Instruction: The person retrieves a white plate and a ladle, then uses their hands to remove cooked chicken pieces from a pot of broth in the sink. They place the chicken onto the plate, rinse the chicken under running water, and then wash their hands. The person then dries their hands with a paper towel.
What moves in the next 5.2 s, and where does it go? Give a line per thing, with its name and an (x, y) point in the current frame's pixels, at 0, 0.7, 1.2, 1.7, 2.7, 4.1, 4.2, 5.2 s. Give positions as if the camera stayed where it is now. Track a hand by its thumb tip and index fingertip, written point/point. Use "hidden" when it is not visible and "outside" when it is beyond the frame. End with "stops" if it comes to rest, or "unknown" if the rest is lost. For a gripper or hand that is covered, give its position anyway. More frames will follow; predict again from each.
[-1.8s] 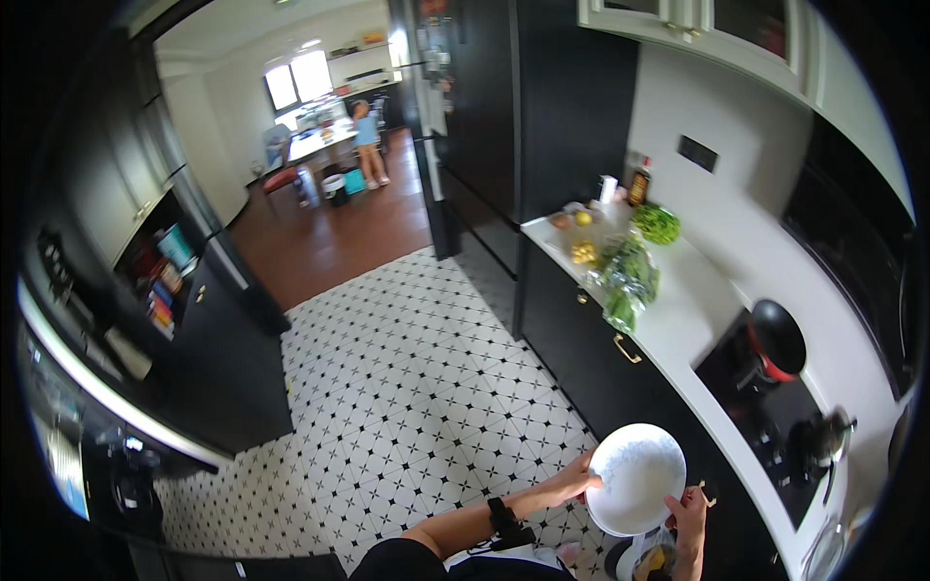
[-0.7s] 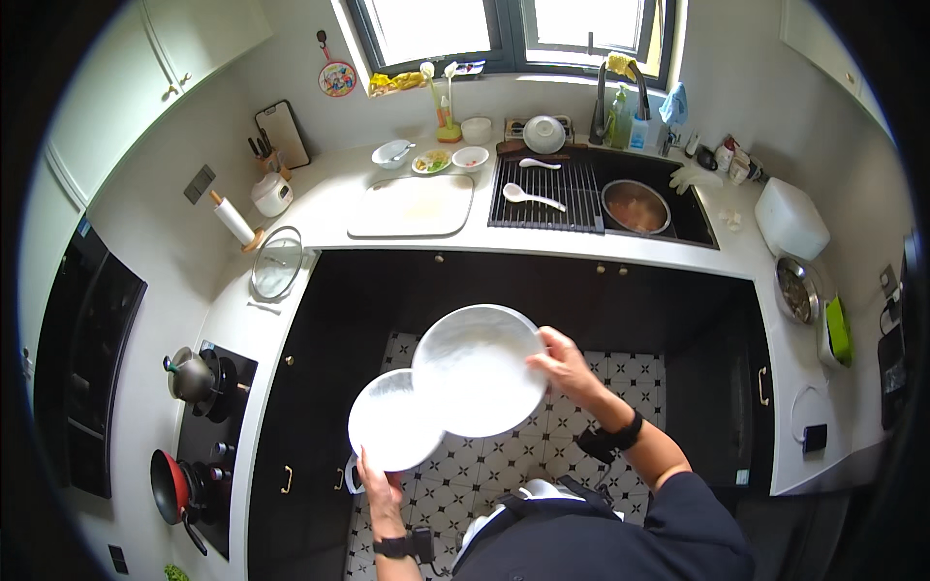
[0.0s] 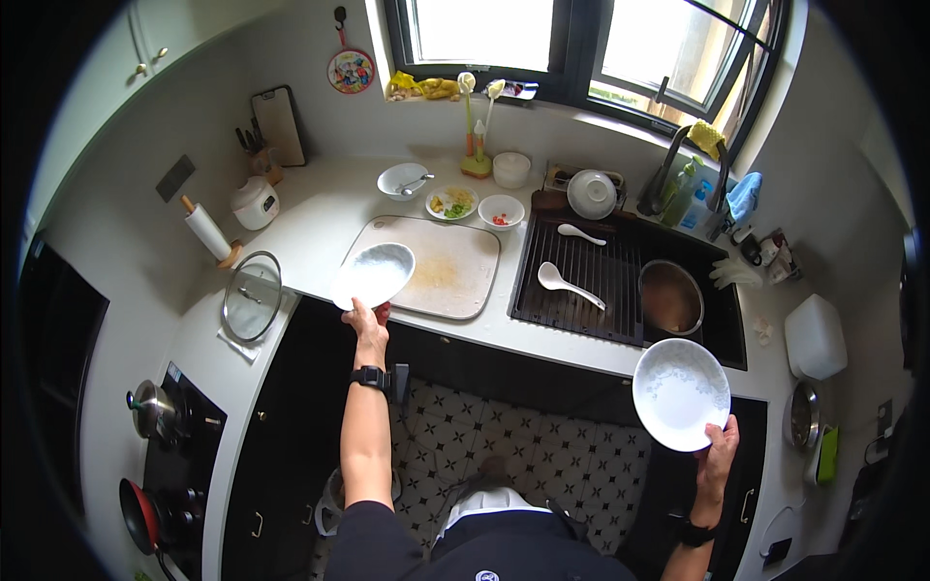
large white plate with blue floral pattern: (682, 394) (673, 318) (663, 274) (618, 275) (592, 276) stops
small white shallow bowl: (373, 276) (368, 256) stops
white ladle: (565, 283) (565, 283) (564, 286) (574, 242) (704, 257) (690, 258) (690, 264) (702, 265)
left hand: (350, 292)/(357, 298) (369, 281)/(366, 285) (562, 300)/(573, 291) (564, 261)/(576, 249) (680, 238)/(686, 217) (676, 256)/(676, 261) (676, 260)/(679, 270) (668, 209)/(666, 209)
right hand: (711, 421)/(713, 417) (706, 350)/(706, 346) (680, 300)/(683, 298) (630, 294)/(631, 290) (698, 258)/(693, 260) (691, 270)/(691, 273) (690, 269)/(687, 273) (706, 291)/(703, 279)

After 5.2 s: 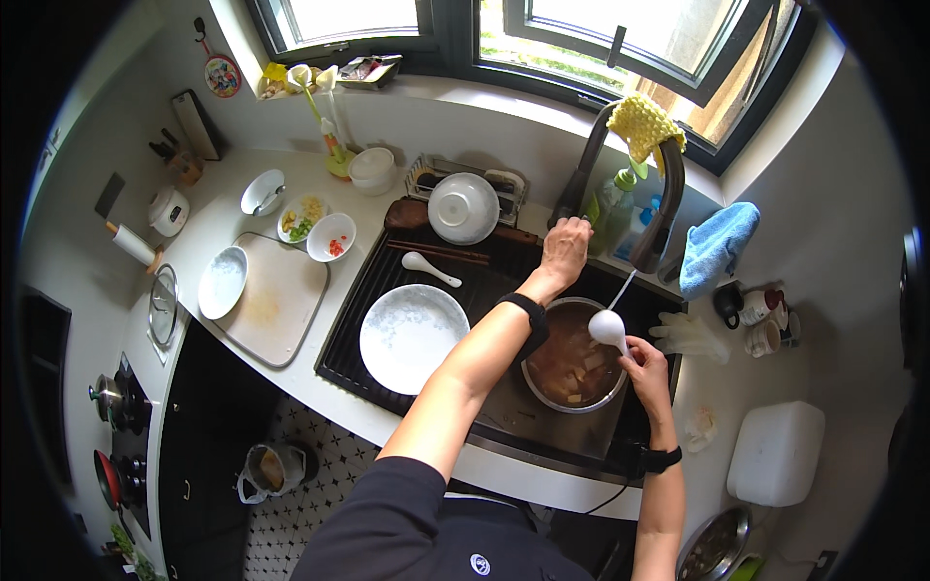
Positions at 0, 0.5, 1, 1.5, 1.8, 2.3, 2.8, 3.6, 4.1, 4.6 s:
large white plate with blue floral pattern: (413, 337) (413, 337) (413, 337) (413, 337) (419, 338) (453, 340) stops
white ladle: (615, 336) (506, 309) (408, 259) (398, 266) (410, 290) stops
left hand: (589, 233)/(585, 233) (467, 283)/(471, 278) (326, 379)/(325, 366) (386, 381)/(366, 353) (393, 369)/(378, 347) (424, 381)/(402, 358) (411, 399)/(388, 376) (502, 373)/(508, 358) (538, 383)/(551, 365) (524, 388)/(533, 374)
right hand: (622, 365)/(623, 345) (535, 328)/(539, 320) (443, 267)/(439, 262) (456, 281)/(449, 269) (559, 330)/(558, 319) (599, 357)/(601, 345) (577, 356)/(573, 336) (578, 362)/(576, 355) (587, 353)/(581, 360) (577, 381)/(583, 346)

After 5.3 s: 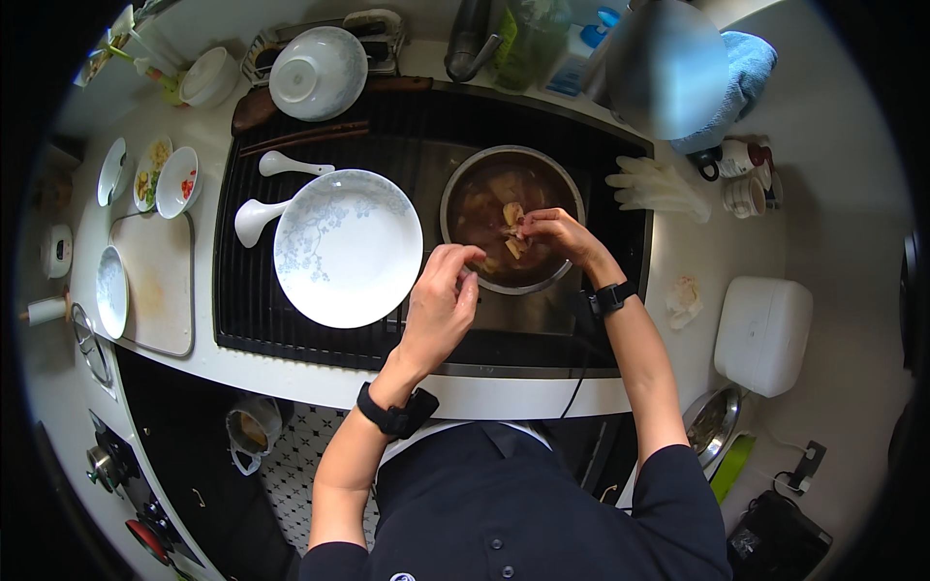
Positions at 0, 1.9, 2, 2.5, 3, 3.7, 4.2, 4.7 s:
stringy chicken pieces with yellow skin: (513, 227) (475, 259) (476, 258) (500, 229) (498, 230) (500, 227) (484, 234) (483, 245)
left hand: (471, 274)/(480, 256) (474, 247)/(475, 231) (475, 248)/(476, 232) (492, 239)/(483, 224) (495, 227)/(497, 220) (487, 235)/(483, 229) (489, 231)/(489, 226) (470, 251)/(481, 225)
right hand: (527, 230)/(521, 235) (512, 244)/(507, 226) (500, 247)/(493, 229) (509, 215)/(498, 220) (514, 221)/(506, 230) (531, 200)/(521, 219) (535, 205)/(516, 206) (514, 226)/(496, 218)

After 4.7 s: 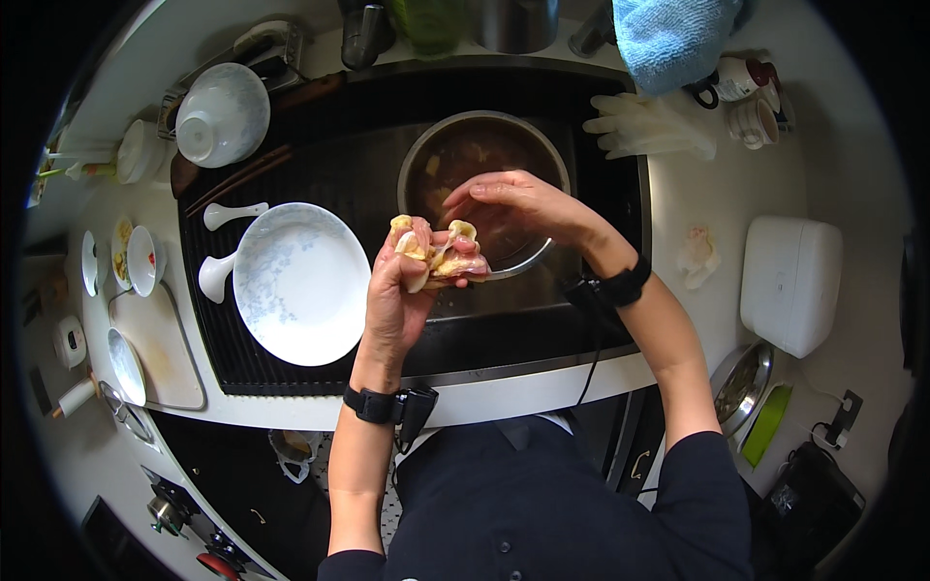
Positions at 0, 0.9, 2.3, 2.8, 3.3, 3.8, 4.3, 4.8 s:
stringy chicken pieces with yellow skin: (436, 251) (430, 263) (424, 253) (422, 259) (281, 280) (248, 284) (198, 321) (268, 261)
left hand: (422, 263)/(431, 227) (377, 232)/(419, 226) (401, 269)/(409, 220) (428, 259)/(417, 229) (288, 288)/(280, 269) (238, 287)/(235, 276) (176, 342)/(170, 323) (280, 271)/(265, 245)
right hand: (474, 214)/(456, 206) (495, 240)/(467, 228) (497, 207)/(482, 199) (479, 221)/(476, 218) (472, 212)/(476, 174) (491, 200)/(482, 181) (486, 213)/(484, 177) (503, 191)/(493, 184)

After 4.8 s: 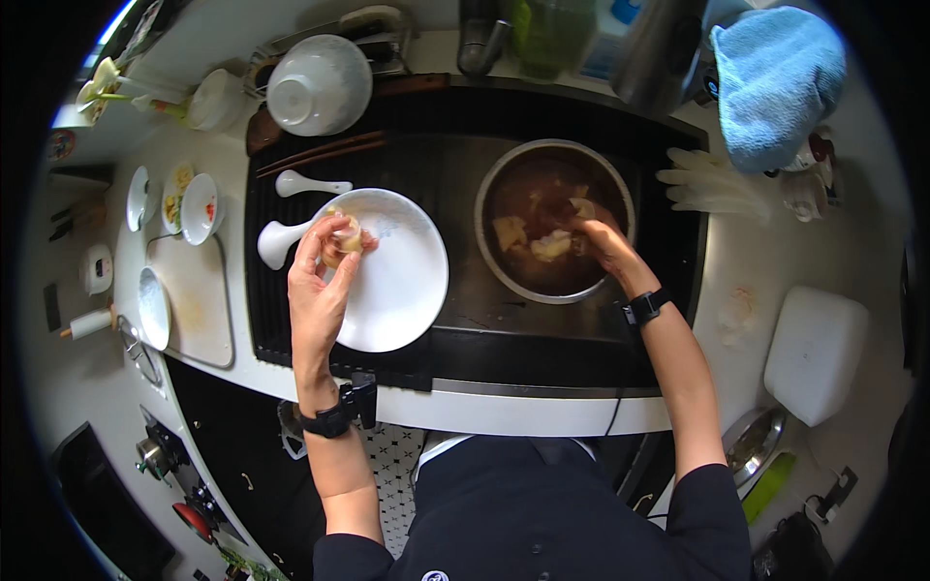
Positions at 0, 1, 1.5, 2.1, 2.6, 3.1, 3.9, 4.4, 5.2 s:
stringy chicken pieces with yellow skin: (346, 240) (365, 244) stops
chicken chunk with pale skin: (568, 229) (552, 239) (542, 246) (547, 247) (523, 247) (383, 253) (350, 236) stops
left hand: (354, 252)/(344, 224) (552, 252)/(540, 221) (521, 230)/(529, 215) (523, 231)/(540, 228) (548, 260)/(535, 234) (415, 270)/(395, 236) (576, 275)/(543, 219) (559, 250)/(554, 226) (532, 250)/(526, 225)
right hand: (571, 221)/(562, 211) (574, 214)/(538, 212) (574, 212)/(553, 209) (586, 200)/(545, 217) (595, 190)/(565, 205) (520, 250)/(520, 204) (581, 200)/(555, 216) (573, 219)/(552, 230) (580, 238)/(561, 206)

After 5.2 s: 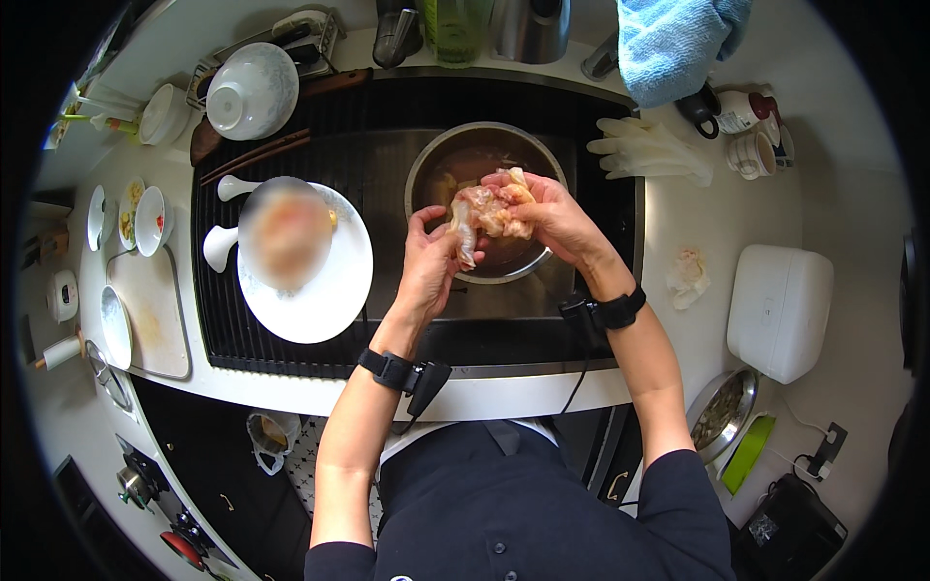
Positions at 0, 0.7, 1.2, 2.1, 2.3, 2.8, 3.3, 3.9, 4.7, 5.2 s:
large chicken piece with yellow fat: (490, 212) (483, 217) (501, 203) (266, 252) (303, 263) (298, 263) (306, 268) (314, 283) stops
left hand: (462, 230)/(456, 207) (474, 217)/(468, 206) (481, 225)/(476, 211) (232, 277)/(227, 262) (253, 269)/(248, 255) (236, 259)/(234, 247) (281, 289)/(274, 272) (416, 306)/(432, 278) (494, 245)/(470, 214) (486, 222)/(487, 221)
right hand: (506, 211)/(486, 183) (505, 197)/(491, 187) (539, 178)/(524, 163) (265, 242)/(254, 234) (299, 263)/(289, 239) (365, 312)/(382, 264) (336, 296)/(326, 272) (470, 218)/(466, 169) (488, 209)/(481, 197) (497, 189)/(487, 190)

